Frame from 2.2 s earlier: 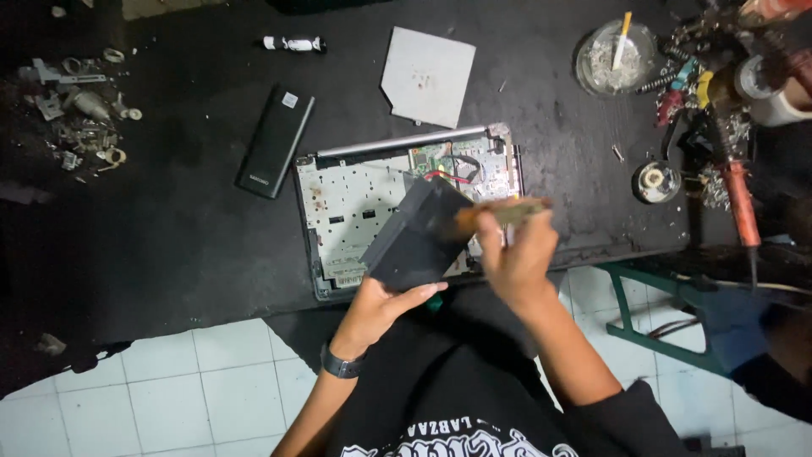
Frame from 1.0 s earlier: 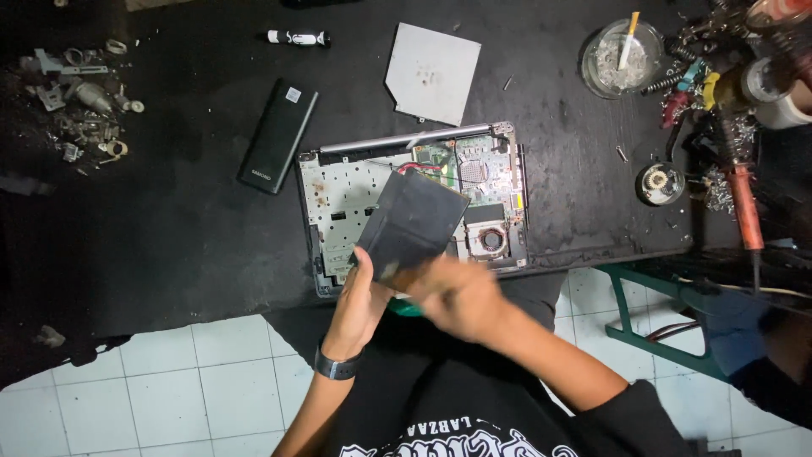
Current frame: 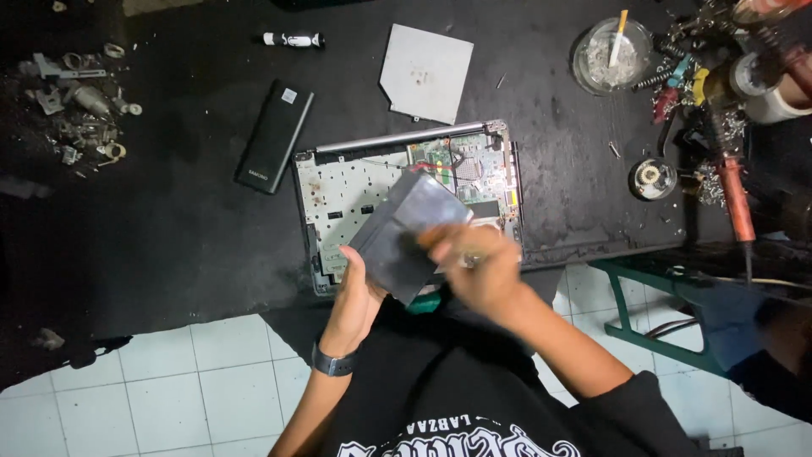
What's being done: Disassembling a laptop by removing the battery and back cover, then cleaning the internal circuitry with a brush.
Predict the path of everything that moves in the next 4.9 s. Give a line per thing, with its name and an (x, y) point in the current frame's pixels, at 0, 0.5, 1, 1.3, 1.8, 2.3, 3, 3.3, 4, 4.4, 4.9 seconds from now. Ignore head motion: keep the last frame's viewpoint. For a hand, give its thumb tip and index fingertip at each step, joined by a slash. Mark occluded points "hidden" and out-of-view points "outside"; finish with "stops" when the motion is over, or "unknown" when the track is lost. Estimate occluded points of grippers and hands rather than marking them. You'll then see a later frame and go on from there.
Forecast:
black laptop battery: (410, 236) (412, 251) (421, 256) (417, 258) (407, 256) (399, 255) (395, 257) (395, 256) (381, 239) (384, 217) (379, 202)
wooden-handled paintbrush: (447, 246) (405, 274) (395, 294) (393, 281) (406, 286) (424, 268) (447, 247) (458, 250) (504, 225) (486, 251) (485, 262)
left hand: (337, 243)/(399, 227) (337, 234)/(400, 221) (318, 229)/(423, 247) (318, 233)/(417, 221) (338, 228)/(389, 216) (321, 229)/(394, 214) (311, 227)/(386, 214) (311, 228)/(385, 213) (291, 225)/(357, 197) (296, 216)/(332, 192) (395, 239)/(371, 206)
right hand: (431, 244)/(436, 262) (395, 277)/(397, 276) (397, 302)/(396, 299) (399, 293)/(400, 294) (403, 299)/(407, 292) (416, 278)/(422, 275) (433, 256)/(436, 247) (443, 257)/(442, 258) (515, 225)/(513, 213) (485, 257)/(495, 246) (495, 269)/(495, 260)

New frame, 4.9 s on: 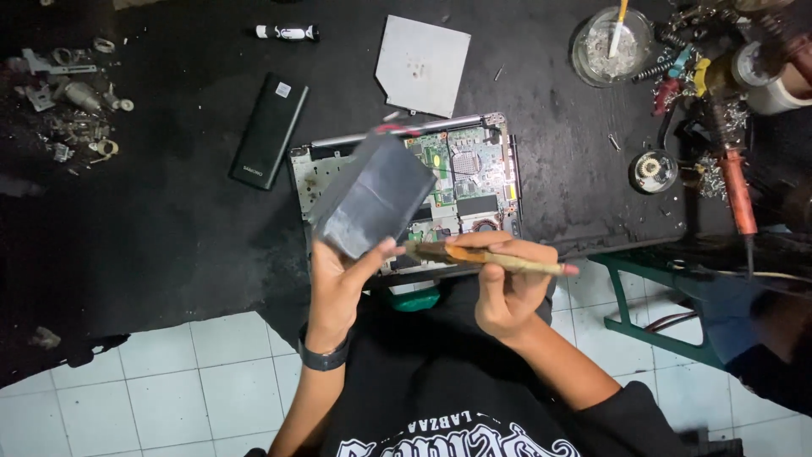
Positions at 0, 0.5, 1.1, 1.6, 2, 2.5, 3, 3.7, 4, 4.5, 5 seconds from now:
black laptop battery: (374, 197) (398, 221) (340, 276) (384, 276) (394, 262) (380, 264) (372, 257) (345, 254) (367, 259) (378, 257) (383, 258)
wooden-handled paintbrush: (482, 258) (438, 280) (508, 221) (446, 260) (385, 310) (450, 243) (437, 275) (451, 289) (443, 270) (424, 237) (422, 205)
left hand: (391, 235)/(367, 202) (397, 241)/(387, 254) (293, 226)/(337, 193) (334, 217)/(426, 193) (367, 208)/(431, 188) (348, 211)/(411, 185) (330, 208)/(383, 185) (283, 225)/(317, 177) (303, 228)/(348, 182) (321, 219)/(371, 172) (347, 210)/(392, 174)
right hand: (492, 265)/(493, 255) (415, 259)/(422, 256) (523, 217)/(517, 213) (442, 258)/(461, 264) (382, 347)/(400, 337) (444, 229)/(452, 237) (444, 268)/(464, 293) (447, 278)/(449, 293) (443, 262)/(452, 262) (412, 233)/(422, 229) (413, 200)/(423, 202)

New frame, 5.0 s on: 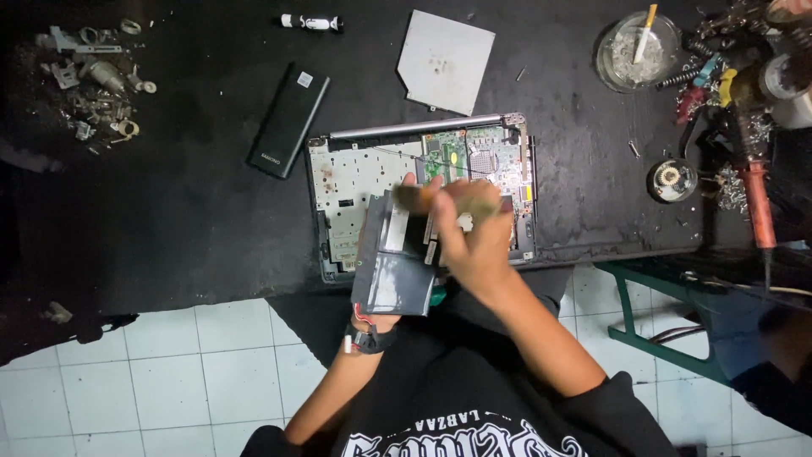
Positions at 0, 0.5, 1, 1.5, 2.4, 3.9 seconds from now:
black laptop battery: (396, 253) (395, 253) (395, 260) (396, 266) (403, 276) (396, 277)
wooden-handled paintbrush: (439, 201) (403, 282) (442, 227) (483, 177) (483, 169) (429, 249)
left hand: (363, 203)/(409, 169) (342, 277)/(415, 182) (388, 210)/(425, 189) (388, 206)/(417, 219) (415, 241)/(463, 221) (424, 239)/(449, 219)
right hand: (430, 195)/(441, 198) (397, 282)/(413, 290) (436, 221)/(452, 228) (488, 162)/(485, 161) (495, 142)/(491, 150) (419, 247)/(437, 259)

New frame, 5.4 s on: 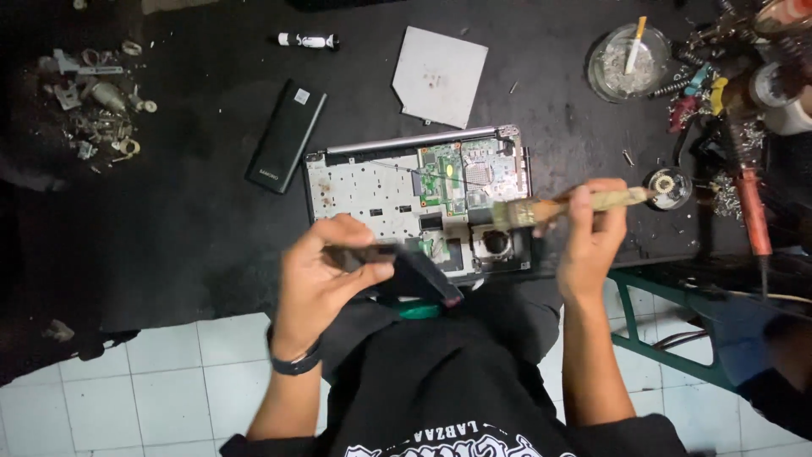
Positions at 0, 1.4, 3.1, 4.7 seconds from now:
black laptop battery: (403, 267) outside outside outside
wooden-handled paintbrush: (565, 206) (580, 219) (578, 178) (567, 168)
left hand: (394, 267)/(370, 241) outside unknown
right hand: (585, 188)/(575, 193) (601, 206)/(595, 216) (557, 210)/(578, 166) (530, 189)/(547, 187)

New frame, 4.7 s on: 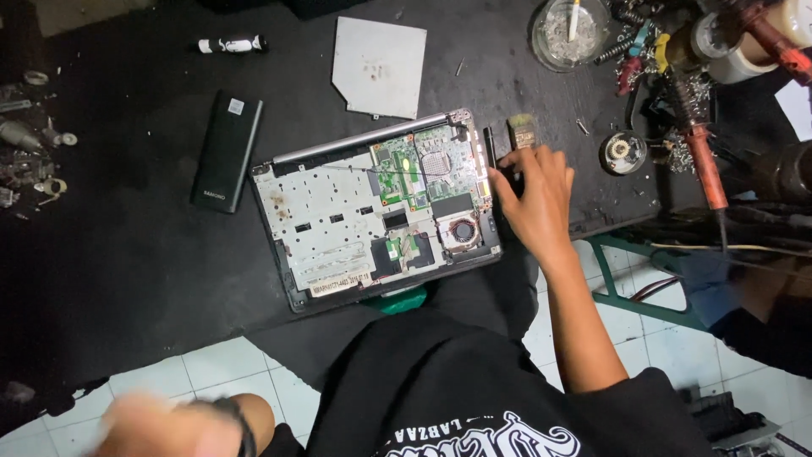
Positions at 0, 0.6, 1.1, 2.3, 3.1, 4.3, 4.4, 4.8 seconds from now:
wooden-handled paintbrush: (523, 150) (525, 158) (546, 149) (290, 219) (261, 207) (300, 272) (290, 209) (306, 222)
left hand: (305, 396)/(303, 429) (353, 233)/(354, 208) (352, 235)/(356, 217) (313, 307)/(270, 230) (306, 317)/(243, 220) (310, 313)/(271, 227) stops
right hand: (490, 176)/(506, 172) (502, 171)/(524, 175) (549, 166)/(570, 161) (296, 233)/(298, 233) (267, 225)/(265, 224) (305, 275)/(316, 266) (296, 219)/(300, 215) (311, 233)/(313, 227)

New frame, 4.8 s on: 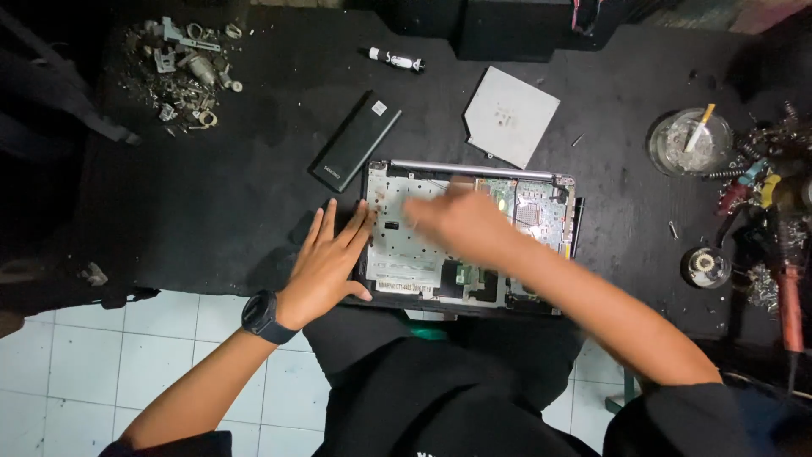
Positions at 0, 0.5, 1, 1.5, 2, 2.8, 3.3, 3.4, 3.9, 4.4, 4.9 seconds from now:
wooden-handled paintbrush: (414, 218) (445, 199) (453, 238) (442, 259) (421, 151) (588, 178) (621, 218) (618, 237) (605, 339) (462, 326) (593, 346)
right hand: (414, 229)/(415, 226) (434, 220)/(436, 216) (458, 249)/(452, 245) (442, 258)/(440, 257) (420, 161)/(426, 158) (600, 188)/(605, 184) (628, 215)/(622, 223) (625, 236)/(618, 243) (612, 344)/(595, 352) (465, 333)/(461, 328) (599, 345)/(596, 339)

